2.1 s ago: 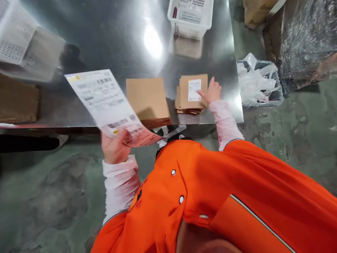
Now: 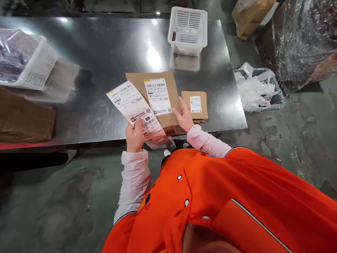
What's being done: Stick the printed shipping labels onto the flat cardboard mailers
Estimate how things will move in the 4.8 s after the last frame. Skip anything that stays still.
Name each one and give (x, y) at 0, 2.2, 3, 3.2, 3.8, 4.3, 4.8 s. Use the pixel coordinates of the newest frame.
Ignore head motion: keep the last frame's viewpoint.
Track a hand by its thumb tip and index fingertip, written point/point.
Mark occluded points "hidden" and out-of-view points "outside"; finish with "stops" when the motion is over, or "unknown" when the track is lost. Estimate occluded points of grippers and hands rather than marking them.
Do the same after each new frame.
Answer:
strip of printed shipping labels: (136, 111) (137, 109) (162, 137) (164, 140) (159, 138) (148, 129) (130, 114)
flat brown cardboard mailer: (156, 98) (196, 104) hidden hidden hidden hidden hidden
flat brown cardboard mailer: hidden (157, 105) (195, 104) (195, 104) (195, 104) (195, 104) hidden
flat brown cardboard mailer: hidden hidden (152, 114) (152, 114) (152, 114) (157, 115) (194, 96)
left hand: (139, 116)/(141, 116) (144, 114)/(143, 117) (159, 135)/(157, 135) (160, 134)/(159, 137) (162, 156)/(162, 151) unknown
right hand: (171, 108)/(176, 96) (165, 115)/(170, 105) (160, 139)/(158, 131) (160, 133)/(162, 131) (148, 101)/(152, 92) (161, 118)/(161, 113) (196, 98)/(205, 91)

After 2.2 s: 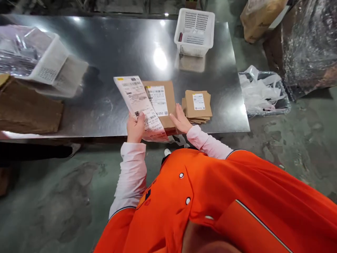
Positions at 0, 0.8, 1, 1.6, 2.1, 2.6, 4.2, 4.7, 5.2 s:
strip of printed shipping labels: (140, 105) (163, 134) (165, 138) (160, 135) (150, 126) (133, 110) (136, 133) (137, 104) (162, 124)
flat brown cardboard mailer: (160, 103) (198, 104) (198, 104) (198, 104) (198, 104) hidden hidden hidden hidden
flat brown cardboard mailer: hidden (155, 111) (155, 111) (155, 111) (159, 113) (197, 95) (200, 104) (200, 104) hidden
flat brown cardboard mailer: hidden hidden hidden hidden hidden (161, 111) (161, 111) (162, 104) (199, 104)
left hand: (146, 111)/(146, 113) (160, 132)/(158, 132) (161, 131)/(160, 135) (162, 154)/(162, 148) unknown
right hand: (167, 112)/(173, 104) (161, 136)/(159, 128) (161, 130)/(163, 129) (151, 99)/(156, 90) (163, 116)/(163, 111) (199, 98)/(209, 91) (154, 139)/(148, 125) (171, 111)/(178, 98) (164, 136)/(160, 126)

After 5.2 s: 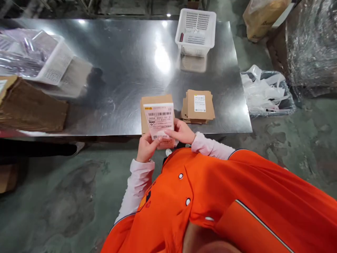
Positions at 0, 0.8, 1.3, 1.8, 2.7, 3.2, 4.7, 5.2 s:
strip of printed shipping labels: (161, 124) (162, 130) (144, 138) (141, 106) (163, 142) (146, 138) (123, 107) (166, 133)
flat brown cardboard mailer: (156, 102) (156, 102) (156, 102) (162, 108) (201, 102) (201, 102) (201, 102) hidden
flat brown cardboard mailer: hidden hidden hidden hidden (153, 114) (153, 114) (172, 98) (199, 103)
left hand: (163, 135)/(160, 132) (167, 140)/(167, 135) (147, 150)/(150, 147) (144, 112)/(146, 112) (160, 138)/(159, 142) (140, 154)/(143, 150) (130, 125)/(133, 121) (165, 135)/(163, 133)
right hand: (163, 136)/(159, 126) (156, 108)/(157, 107) (151, 126)/(146, 111) (166, 115)/(174, 103) (159, 138)/(161, 137) (155, 108)/(157, 108) (189, 101)/(193, 91) (165, 141)/(162, 137)

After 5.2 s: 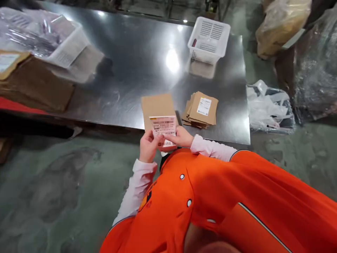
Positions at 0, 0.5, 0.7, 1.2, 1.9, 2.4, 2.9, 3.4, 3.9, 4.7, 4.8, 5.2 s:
strip of printed shipping labels: (164, 130) (167, 137) (162, 129) (145, 135) (149, 106) (170, 133) (162, 128) (143, 133) (140, 105) (169, 130) (168, 132) (161, 128)
flat brown cardboard mailer: (158, 110) (158, 110) (158, 110) (158, 110) (203, 96) (201, 104) (201, 104) (201, 104) (201, 104) hidden hidden hidden
flat brown cardboard mailer: hidden hidden hidden hidden (159, 113) (159, 113) (159, 113) (159, 113) (161, 101) (200, 104) stops
left hand: (163, 132)/(161, 130) (171, 135)/(167, 134) (170, 140)/(168, 136) (148, 140)/(150, 140) (158, 118)/(152, 113) (167, 130)/(164, 134) (171, 141)/(169, 137) (150, 140)/(151, 141) (148, 113)/(149, 112) (166, 128)/(164, 132) (166, 129)/(164, 135) (166, 139)/(165, 137)
right hand: (161, 138)/(159, 134) (159, 120)/(162, 120) (154, 101)/(156, 99) (155, 131)/(149, 121) (203, 102)/(214, 95) (166, 134)/(165, 128) (154, 104)/(156, 103) (153, 126)/(148, 115) (174, 108)/(179, 100) (166, 128)/(164, 124) (165, 125)/(165, 124) (156, 101)/(159, 100)

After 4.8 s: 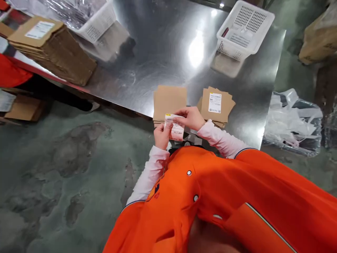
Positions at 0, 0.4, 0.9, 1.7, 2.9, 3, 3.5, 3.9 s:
strip of printed shipping labels: (175, 126) (169, 121) (151, 132) (162, 113) (169, 124) (169, 125) (146, 116) (157, 95)
flat brown cardboard mailer: (171, 103) (171, 103) (171, 103) (215, 106) stops
flat brown cardboard mailer: hidden hidden hidden (170, 107) (170, 107) (170, 107) (170, 107) (179, 100)
left hand: (174, 123)/(171, 128) (172, 133)/(171, 130) (152, 131)/(154, 130) (169, 119)/(166, 112) (172, 139)/(172, 134) (171, 142)/(172, 137) (148, 122)/(152, 122) (160, 105)/(162, 105)
right hand: (173, 119)/(174, 118) (170, 92)/(173, 92) (161, 120)/(158, 109) (212, 107)/(218, 104) (169, 99)/(173, 98) (170, 96)/(174, 93) (164, 121)/(163, 110) (187, 108)/(192, 102)

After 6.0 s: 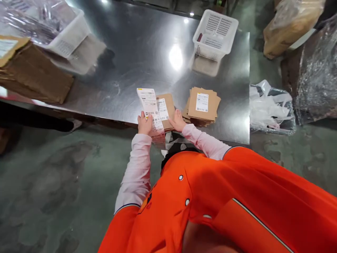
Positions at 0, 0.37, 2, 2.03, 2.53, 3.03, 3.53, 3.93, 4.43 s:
strip of printed shipping labels: hidden (132, 98) (157, 145) (151, 145) (156, 111) (161, 123) (167, 136) (163, 128) (148, 142)
flat brown cardboard mailer: (164, 110) hidden (205, 102) (205, 102) (205, 102) hidden hidden hidden hidden
flat brown cardboard mailer: hidden (161, 113) (161, 113) (161, 113) (165, 115) (204, 102) stops

